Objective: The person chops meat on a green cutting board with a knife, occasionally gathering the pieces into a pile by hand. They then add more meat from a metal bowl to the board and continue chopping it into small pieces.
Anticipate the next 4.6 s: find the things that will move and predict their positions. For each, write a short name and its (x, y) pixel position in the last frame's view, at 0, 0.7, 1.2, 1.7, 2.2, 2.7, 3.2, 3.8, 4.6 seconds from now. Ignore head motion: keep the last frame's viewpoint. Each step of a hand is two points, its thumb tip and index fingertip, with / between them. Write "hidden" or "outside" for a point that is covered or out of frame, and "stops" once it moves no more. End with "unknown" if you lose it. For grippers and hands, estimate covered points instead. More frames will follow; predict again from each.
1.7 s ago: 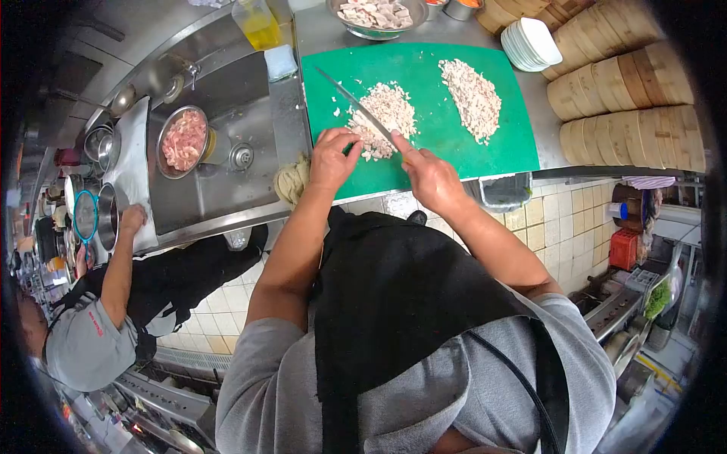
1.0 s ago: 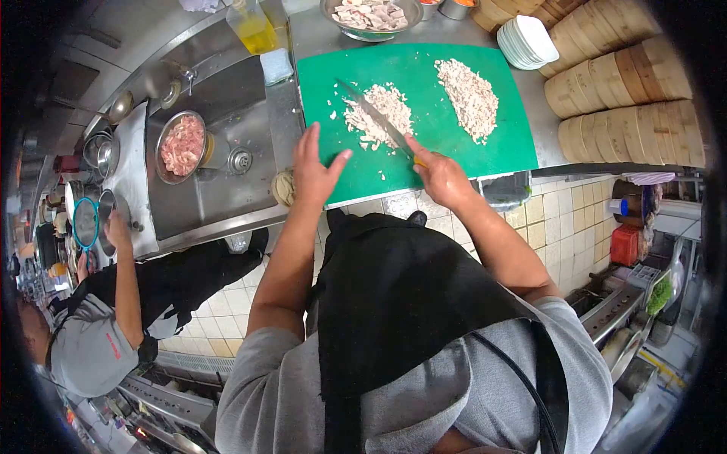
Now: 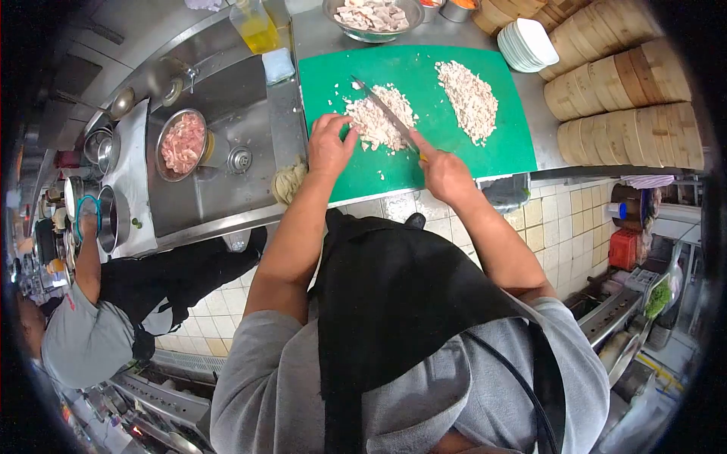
knife with yellow handle: (393, 119) (432, 115) (388, 120) (381, 123) (392, 112) (394, 107) (383, 110) (377, 127) (368, 132)
left hand: (357, 129)/(350, 121) (391, 126)/(366, 86) (374, 128)/(371, 118) (369, 130)/(370, 125) (366, 131)/(364, 125) (365, 135)/(365, 130) (366, 135)/(365, 132) (365, 136)/(364, 134) (359, 139)/(360, 135)
right hand: (423, 163)/(413, 130) (446, 162)/(447, 128) (416, 168)/(410, 133) (411, 168)/(402, 138) (422, 160)/(413, 127) (421, 156)/(414, 123) (412, 159)/(405, 124) (410, 171)/(400, 140) (403, 172)/(390, 140)

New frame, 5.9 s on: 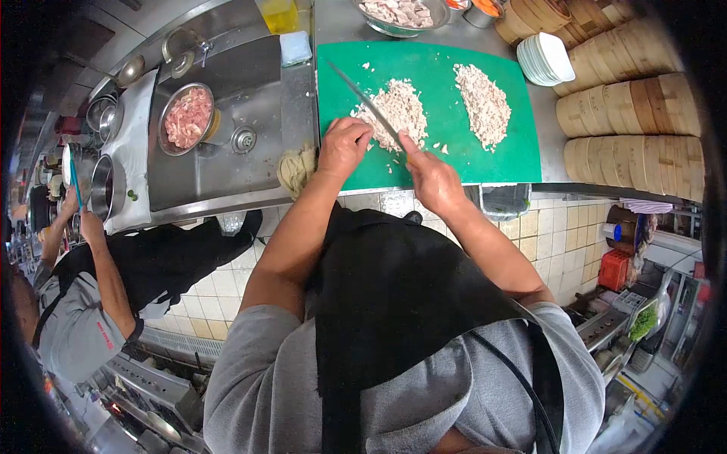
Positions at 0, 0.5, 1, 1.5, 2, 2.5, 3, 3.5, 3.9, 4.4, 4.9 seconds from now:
knife with yellow handle: (378, 116) (375, 117) (373, 123) (372, 138) (455, 124) (460, 139) (458, 115) (448, 117) (444, 113) (454, 122) (417, 117)
left hand: (369, 134)/(369, 130) (347, 130)/(343, 123) (328, 135)/(325, 129) (312, 133)/(302, 121) (403, 170)/(367, 102) (417, 120)/(393, 79) (387, 90)/(359, 58) (406, 113)/(400, 86) (386, 94)/(379, 67) (406, 113)/(405, 95) (394, 123)/(398, 112)
right hand: (412, 168)/(403, 135) (411, 170)/(402, 136) (409, 174)/(399, 139) (410, 185)/(398, 151) (465, 175)/(471, 142) (460, 186)/(472, 155) (454, 160)/(468, 131) (462, 172)/(466, 141) (460, 162)/(453, 134) (456, 171)/(464, 141) (437, 167)/(436, 133)

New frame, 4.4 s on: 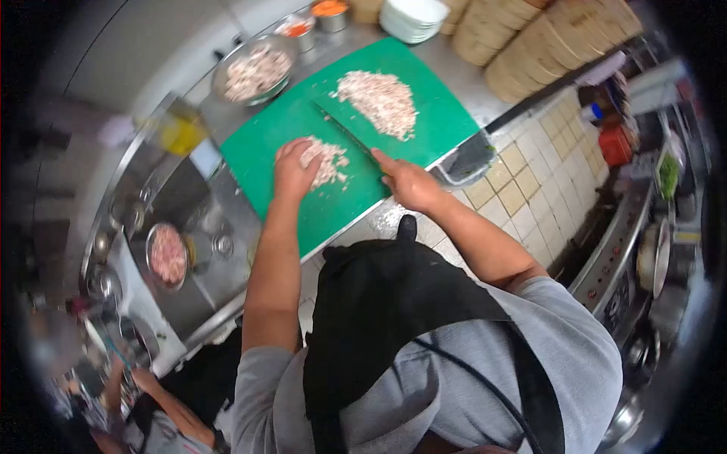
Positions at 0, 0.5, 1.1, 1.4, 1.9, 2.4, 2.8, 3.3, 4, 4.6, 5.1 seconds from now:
knife with yellow handle: (356, 141) (318, 163) (319, 154) (320, 146) (321, 151) (323, 144) (311, 170) (308, 172) (297, 180) (289, 188) (289, 196)
left hand: (316, 158)/(306, 143) (308, 176)/(305, 165) (308, 176)/(307, 170) (308, 175)/(306, 170) (308, 177)/(306, 171) (303, 184)/(298, 176) (302, 184)/(299, 180) (301, 186)/(299, 182) (298, 194)/(293, 187) (296, 205)/(292, 200) (294, 212)/(290, 208)
right hand: (385, 180)/(375, 150) (362, 191)/(341, 165) (363, 186)/(342, 160) (363, 182)/(343, 155) (364, 186)/(342, 159) (368, 179)/(349, 151) (356, 194)/(334, 169) (356, 200)/(332, 174) (353, 211)/(325, 187) (350, 217)/(323, 194) (351, 220)/(322, 199)

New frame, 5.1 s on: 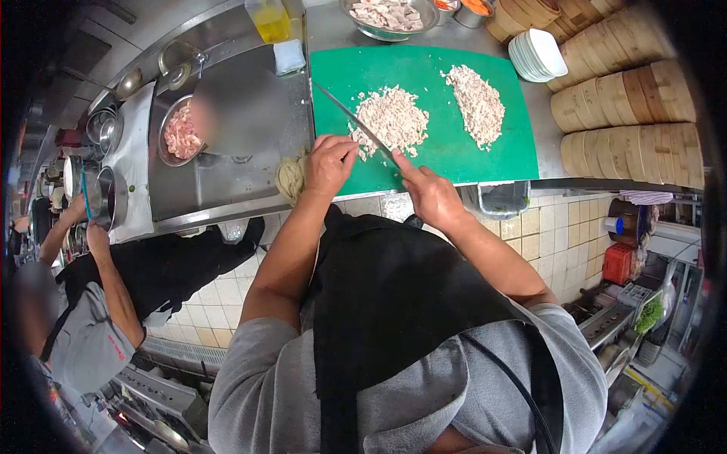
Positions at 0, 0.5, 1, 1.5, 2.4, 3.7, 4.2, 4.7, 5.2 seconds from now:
knife with yellow handle: (366, 132) (366, 138) (365, 146) (384, 131) (370, 145) (400, 122) (444, 119) (402, 118) (398, 111)
left hand: (355, 150)/(355, 144) (339, 152)/(338, 148) (289, 147)/(287, 144) (295, 149)/(292, 145) (311, 147)/(308, 144) (388, 179)/(354, 107) (408, 126)/(374, 82) (391, 122)/(386, 100) (377, 129)/(376, 113)
right hand: (408, 187)/(397, 153) (407, 188)/(394, 155) (407, 194)/(393, 161) (418, 176)/(409, 143) (412, 191)/(398, 159) (433, 173)/(427, 140) (453, 170)/(458, 137) (420, 168)/(423, 132) (421, 168)/(419, 131)

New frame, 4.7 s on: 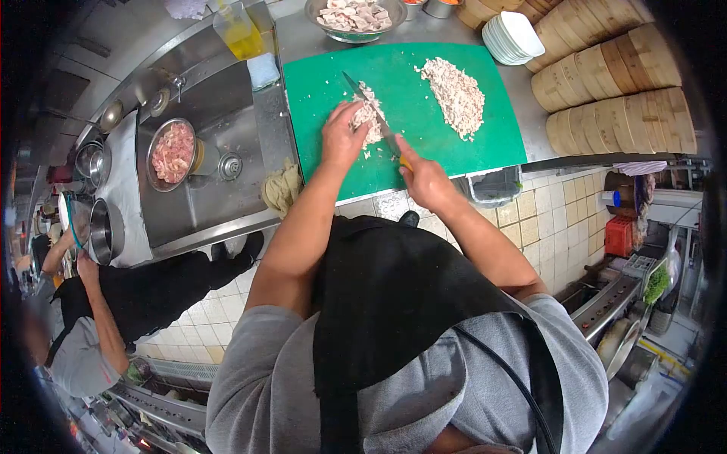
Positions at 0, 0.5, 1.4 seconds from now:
left hand: (369, 124)/(362, 103) (356, 133)/(353, 118) (362, 154)/(342, 124)
right hand: (403, 167)/(402, 130) (403, 167)/(396, 130) (414, 153)/(404, 118)

